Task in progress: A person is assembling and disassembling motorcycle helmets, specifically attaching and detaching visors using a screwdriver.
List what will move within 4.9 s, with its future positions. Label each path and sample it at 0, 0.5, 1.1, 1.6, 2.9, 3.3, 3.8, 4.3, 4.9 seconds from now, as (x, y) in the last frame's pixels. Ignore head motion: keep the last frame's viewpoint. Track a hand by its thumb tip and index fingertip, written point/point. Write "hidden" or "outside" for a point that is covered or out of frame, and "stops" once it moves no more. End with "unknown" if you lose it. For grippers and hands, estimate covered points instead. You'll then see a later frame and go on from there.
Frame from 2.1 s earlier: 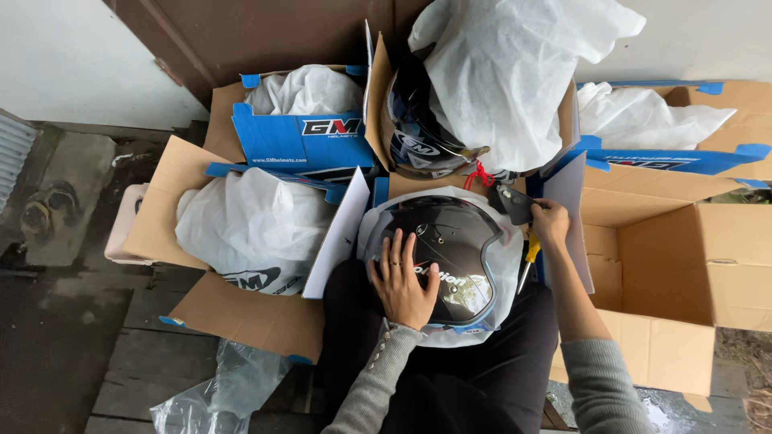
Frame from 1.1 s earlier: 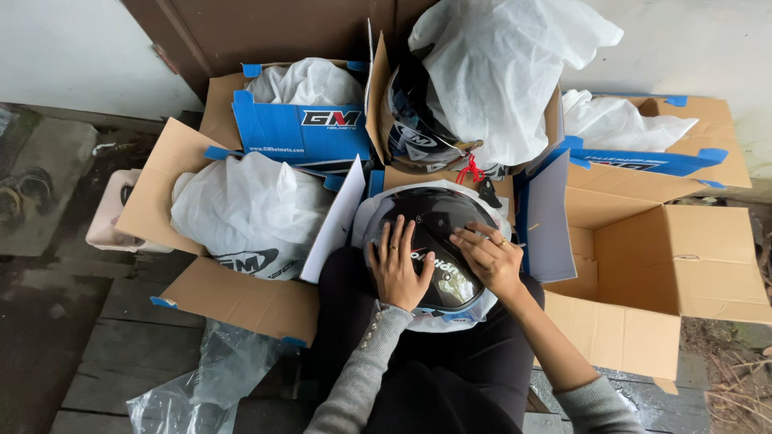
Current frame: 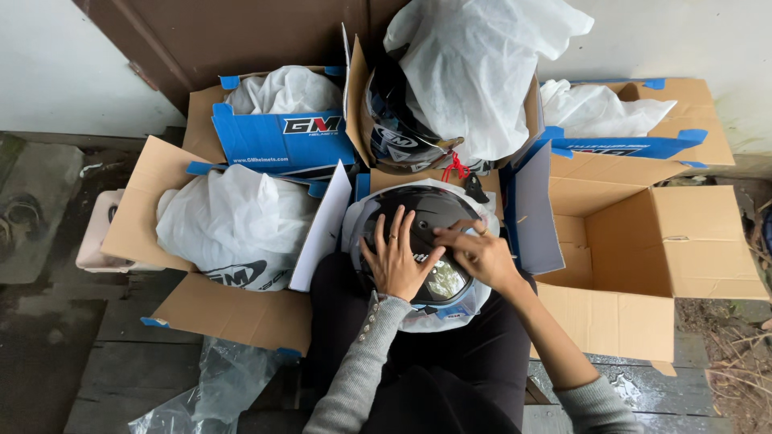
black open-face helmet: (420, 248) (419, 250) (421, 244) (417, 249) (414, 260) stops
yellow-handled screwdriver: (503, 243) (505, 239) (506, 235) (506, 232) (459, 246) (462, 243) (468, 237) (448, 240) (431, 233)
black visor side plate: (428, 229) (423, 229) (426, 229) (423, 233) (427, 244) stops
left hand: (444, 254)/(414, 219) (440, 255)/(413, 219) (443, 255)/(414, 219) (441, 258)/(424, 221) (448, 272)/(418, 234) (445, 271)/(420, 235) (447, 271)/(422, 234) (447, 271)/(422, 233) (446, 268)/(414, 228)
right hand: (450, 248)/(437, 246) (492, 191)/(492, 185) (487, 192)/(486, 193) (503, 183)/(502, 181) (438, 245)/(444, 244) (422, 255)/(425, 256) (514, 200)/(492, 196) (491, 214)/(473, 214) (452, 248)/(436, 233)

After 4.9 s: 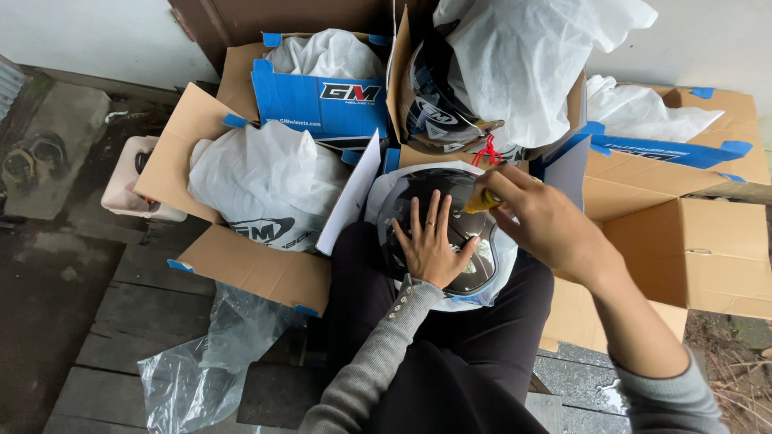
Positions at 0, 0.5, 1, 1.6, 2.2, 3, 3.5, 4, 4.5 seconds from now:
right hand: (498, 218)/(485, 201) (490, 207)/(470, 198) (473, 197)/(497, 183) (467, 174)/(507, 173) (476, 202)/(484, 176) (482, 192)/(514, 178) (487, 190)/(505, 176) (487, 187)/(508, 176) (492, 203)/(496, 181)

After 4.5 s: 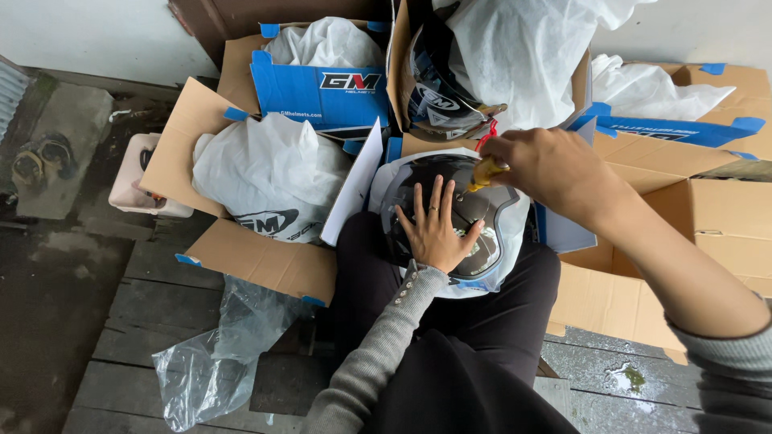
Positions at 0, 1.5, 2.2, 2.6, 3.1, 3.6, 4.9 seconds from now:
yellow-handled screwdriver: (484, 174) (481, 173) (479, 177) (479, 185) (479, 177) (479, 178) (520, 281)
right hand: (494, 187)/(498, 164) (491, 179)/(478, 163) (484, 185)/(491, 168) (482, 180)/(505, 158) (494, 186)/(484, 169) (496, 197)/(499, 177) (486, 249)/(494, 235)

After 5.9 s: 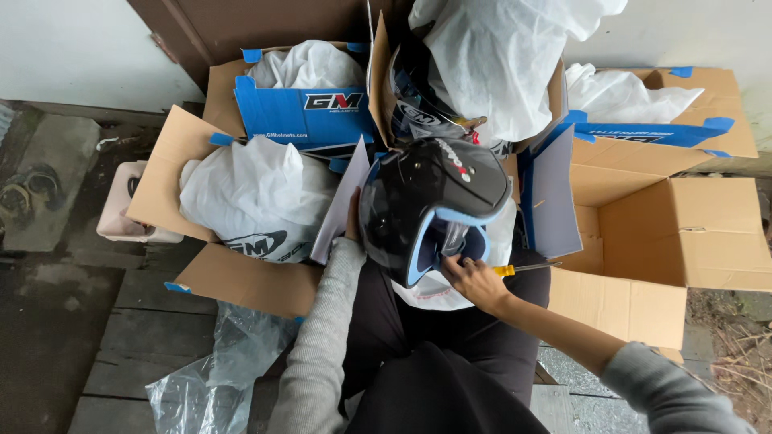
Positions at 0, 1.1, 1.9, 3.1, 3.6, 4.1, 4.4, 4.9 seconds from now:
black open-face helmet: (432, 207) (445, 227) (447, 223) (439, 231) stops
yellow-handled screwdriver: (507, 270) (540, 285) (527, 213) (480, 251) (478, 253) (476, 265) (475, 267) (481, 273)
black visor side plate: (495, 172) (495, 172) (493, 164) (439, 232) stops
left hand: (345, 177)/(374, 178) (422, 227)/(408, 192) (424, 234)/(406, 197) (422, 244)/(425, 210) (438, 252)/(429, 216) (437, 254)/(415, 214) (439, 254)/(419, 215) (435, 253)/(409, 209)
right hand: (455, 270)/(446, 268) (471, 283)/(470, 282) (484, 186)/(496, 183) (457, 242)/(457, 229) (455, 239)/(459, 227) (454, 243)/(459, 236) (454, 242)/(460, 238) (461, 240)/(468, 234)

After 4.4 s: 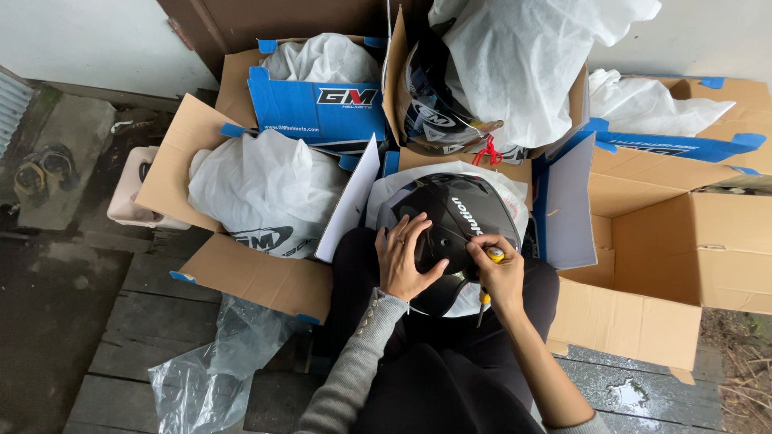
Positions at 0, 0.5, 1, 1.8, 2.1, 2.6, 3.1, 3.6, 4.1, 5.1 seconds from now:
yellow-handled screwdriver: (487, 282) (493, 288) (493, 287) (485, 260) (482, 267) (534, 255) (540, 238) (545, 224) (549, 211) hidden
black visor side plate: (450, 247) (452, 247) (451, 248) (449, 244) (450, 248) (449, 249) (451, 234) (450, 222) (451, 218) (441, 247)
left hand: (450, 266)/(432, 225) (447, 265)/(423, 218) (451, 268)/(430, 223) (452, 261)/(435, 222) (439, 258)/(440, 228) (462, 277)/(446, 232) (464, 272)/(437, 225) (467, 270)/(441, 225) (468, 266)/(442, 220) (467, 266)/(454, 229)
right hand: (467, 254)/(473, 250) (475, 252)/(482, 247) (470, 250)/(476, 244) (462, 260)/(466, 241) (459, 266)/(463, 241) (517, 204)/(510, 199) (489, 199)/(481, 191) (492, 164)/(500, 169) (504, 163)/(503, 154) (457, 239)/(460, 239)

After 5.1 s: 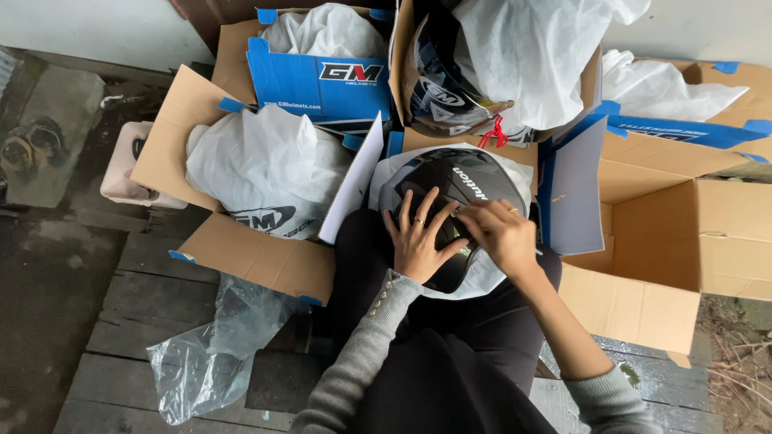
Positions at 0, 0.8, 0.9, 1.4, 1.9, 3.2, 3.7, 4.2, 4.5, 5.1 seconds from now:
yellow-handled screwdriver: hidden (491, 217) (493, 217) (474, 205) (470, 197) stops
right hand: (462, 220)/(465, 220) (540, 202)/(511, 223) (540, 203)/(511, 221) (482, 209)/(494, 199) (471, 206)/(492, 190) (476, 209)/(495, 188) (479, 196)/(502, 180) (479, 182)/(510, 170) (484, 209)/(475, 186) (477, 211)/(495, 195)

